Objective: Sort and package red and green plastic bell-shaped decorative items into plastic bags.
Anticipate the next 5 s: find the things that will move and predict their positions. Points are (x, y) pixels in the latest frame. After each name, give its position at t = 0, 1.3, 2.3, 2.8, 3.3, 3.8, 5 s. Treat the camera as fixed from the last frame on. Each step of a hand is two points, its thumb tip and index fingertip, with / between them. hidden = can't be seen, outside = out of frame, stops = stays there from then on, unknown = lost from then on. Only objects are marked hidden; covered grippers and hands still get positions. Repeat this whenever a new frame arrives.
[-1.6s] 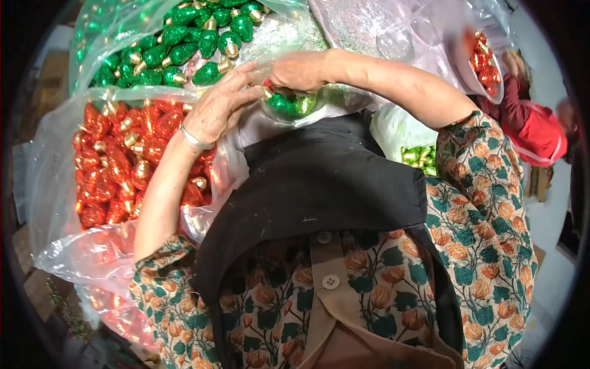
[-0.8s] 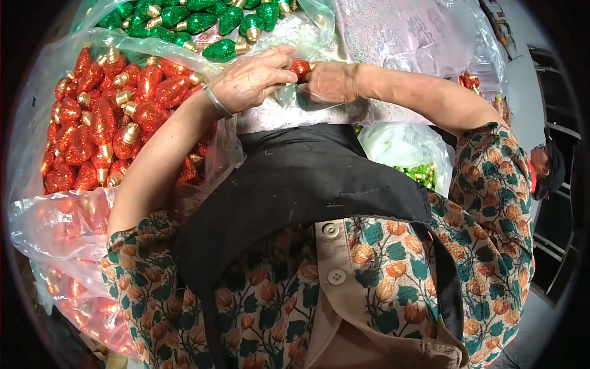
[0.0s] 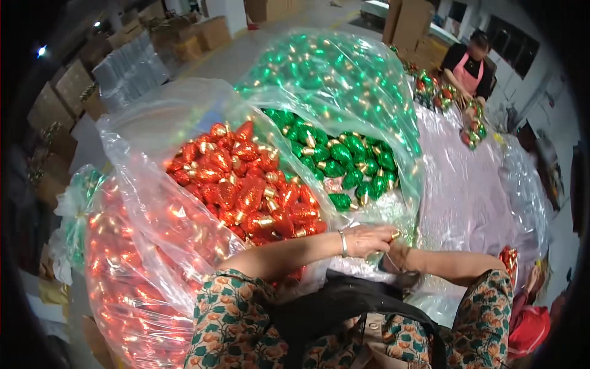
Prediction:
clear plastic tub: (387, 259) (399, 251) (376, 245) stops
red glitter bulb ornament: hidden (392, 238) (372, 232) (372, 232) (372, 232) hidden hidden
lime glitter bulb ornament: hidden (401, 258) (376, 250) stops
red glitter bulb ornament: hidden hidden hidden hidden (377, 223) (402, 242) (383, 247)
dark green glitter bulb ornament: hidden hidden hidden (375, 190) (422, 214) (401, 213) (393, 227)
lime glitter bulb ornament: hidden hidden hidden hidden (422, 240) (414, 229) (404, 226)
left hand: (374, 246)/(380, 246) (369, 237)/(381, 239) (276, 181)/(294, 167) (203, 184)/(210, 170) (332, 218)/(346, 188) (371, 236)/(377, 216) (353, 242)/(357, 236)
right hand: (391, 259)/(391, 256) (388, 249)/(391, 241) (413, 333)/(415, 329) (371, 194)/(361, 176) (436, 218)/(418, 204) (407, 215)/(397, 204) (392, 237)/(401, 223)

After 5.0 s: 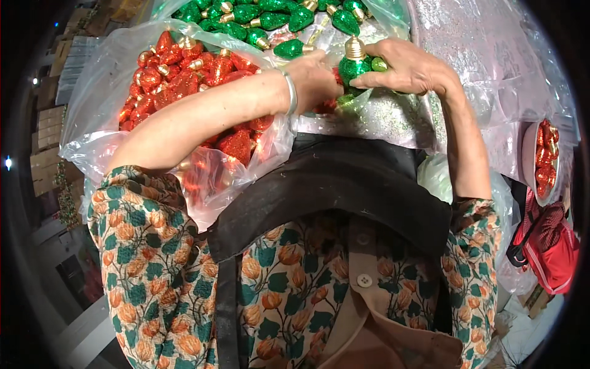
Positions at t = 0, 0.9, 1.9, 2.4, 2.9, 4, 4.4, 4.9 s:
red glitter bulb ornament: (327, 100) (310, 102) (307, 111) (311, 107) (311, 107) (311, 107) (311, 107) (337, 106)
dark green glitter bulb ornament: (355, 67) (322, 69) (327, 92) (333, 94) (333, 94) (333, 94) (333, 94) (355, 99)
lime glitter bulb ornament: (379, 65) (389, 66) (368, 67) (374, 73) hidden (342, 78) (340, 81) (338, 85)
left hand: (316, 101)/(321, 93) (310, 96)/(315, 93) (329, 100)/(319, 99) (324, 126)/(303, 111) (319, 113)/(315, 114) (326, 109)/(323, 109) (330, 109)/(326, 109) (334, 115)/(332, 108)
right hand: (359, 82)/(377, 62) (342, 76)/(364, 62) (337, 78)/(328, 73) (338, 74)/(346, 74) (350, 78)/(363, 73) (354, 86)/(333, 60) (352, 63)/(356, 43) (348, 86)/(331, 68)

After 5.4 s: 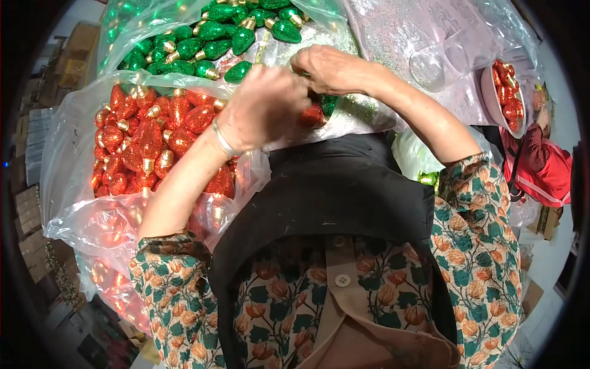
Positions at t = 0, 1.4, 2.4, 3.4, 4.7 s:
clear plastic tub: (310, 103) (325, 94) (320, 103) (281, 101) (282, 92)
red glitter bulb ornament: (312, 114) hidden (312, 113) (263, 107) hidden
dark green glitter bulb ornament: (328, 104) (345, 94) (333, 99) hidden hidden
lime glitter bulb ornament: hidden hidden (319, 76) (270, 76) (276, 61)
left hand: (299, 113)/(302, 107) (295, 91)/(315, 66) (299, 98)/(298, 88) (280, 57)/(277, 58) (280, 50)/(276, 53)
right hand: (298, 83)/(306, 72) (422, 113)/(428, 113) (400, 181)/(403, 177) (298, 93)/(306, 88) (296, 83)/(299, 81)

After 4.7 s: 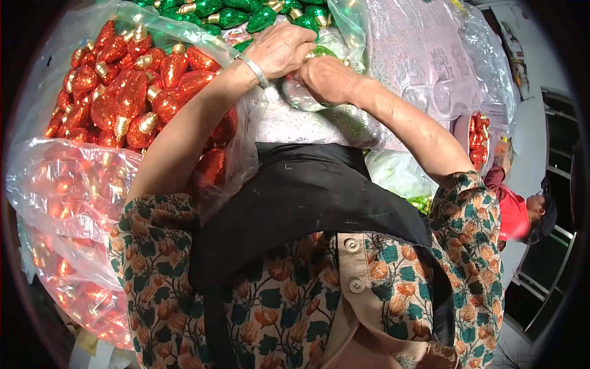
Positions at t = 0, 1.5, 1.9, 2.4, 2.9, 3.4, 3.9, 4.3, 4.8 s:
lime glitter bulb ornament: (322, 53) (336, 83) (336, 83) hidden hidden hidden hidden hidden hidden
red glitter bulb ornament: hidden hidden hidden (331, 85) (346, 106) (331, 83) (320, 78) (335, 72) (339, 72)
lime glitter bulb ornament: hidden hidden hidden (413, 129) (371, 61) (363, 69) (347, 77) (327, 93) (314, 97)
left hand: (311, 43)/(302, 44) (312, 90)/(325, 52) (148, 107)/(131, 82) (298, 84)/(338, 57) (326, 96)/(348, 85) (320, 80)/(327, 67) (317, 70)/(335, 69) (317, 74)/(337, 68) (321, 74)/(324, 72)
right hand: (306, 80)/(309, 78) (362, 173)/(364, 175) (359, 190)/(362, 189) (419, 140)/(410, 121) (385, 70)/(374, 43) (359, 90)/(376, 41) (337, 97)/(367, 59) (339, 98)/(348, 76) (319, 103)/(303, 82)

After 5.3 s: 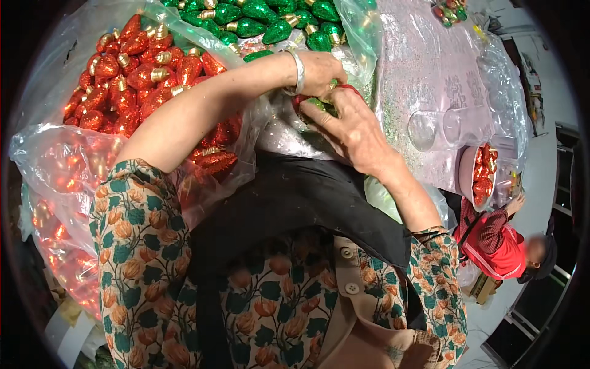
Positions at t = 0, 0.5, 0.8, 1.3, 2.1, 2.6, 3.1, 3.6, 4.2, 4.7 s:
clear plastic tub: (315, 109) (329, 106) (329, 104) (327, 108) (325, 112) (396, 90) (402, 54) (413, 44) (442, 10) (442, 10)
red glitter bulb ornament: (348, 92) (351, 109) (351, 109) (351, 109) (355, 90) (429, 83) (438, 39) (444, 49) hidden hidden
lime glitter bulb ornament: (315, 109) (328, 109) (322, 111) (323, 113) (324, 112) (402, 77) (412, 34) (420, 34) hidden hidden
dark green glitter bulb ornament: (318, 41) (323, 42) (323, 33) (323, 95) (329, 74) (415, 63) (421, 24) (438, 30) (457, 1) hidden
clear plastic tub: hidden hidden hidden hidden hidden (447, 131) (447, 131) (447, 111) (446, 92) (347, 124)
left hand: (330, 94)/(339, 84) (327, 141)/(336, 122) (311, 143)/(326, 123) (315, 149)/(329, 128) (311, 126)/(330, 95) (244, 73)/(253, 37) (114, 89)/(108, 70) (106, 87)/(102, 80) (82, 105)/(85, 101) (99, 126)/(93, 106)
right hand: (320, 125)/(309, 104) (328, 42)/(331, 29) (322, 43)/(329, 15) (342, 100)/(317, 77) (336, 116)/(338, 99) (416, 96)/(422, 89) (430, 44)/(435, 42) (428, 50)/(430, 45) (436, 84)/(448, 84) (381, 143)/(380, 131)

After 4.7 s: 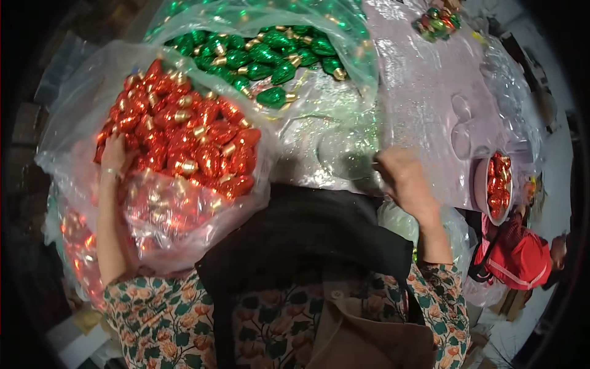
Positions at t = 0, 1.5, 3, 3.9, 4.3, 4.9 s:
clear plastic tub: (348, 153) (350, 146) (354, 154) (332, 142) (327, 141) (327, 141)
red glitter bulb ornament: hidden (273, 62) (346, 158) (324, 148) (318, 150) (318, 150)
dark green glitter bulb ornament: hidden (267, 6) (349, 131) (325, 127) stops
lime glitter bulb ornament: hidden (432, 220) (363, 154) (342, 141) stops
left hand: (131, 154)/(124, 136) (304, 31)/(274, 6) (326, 170)/(338, 165) (304, 157)/(314, 153) (182, 82)/(185, 65) (188, 133)/(178, 115)
right hand: (384, 168)/(381, 156) (421, 225)/(428, 224) (354, 153)/(349, 153) (401, 174)/(395, 162) (403, 246)/(399, 245) (391, 209)/(388, 204)

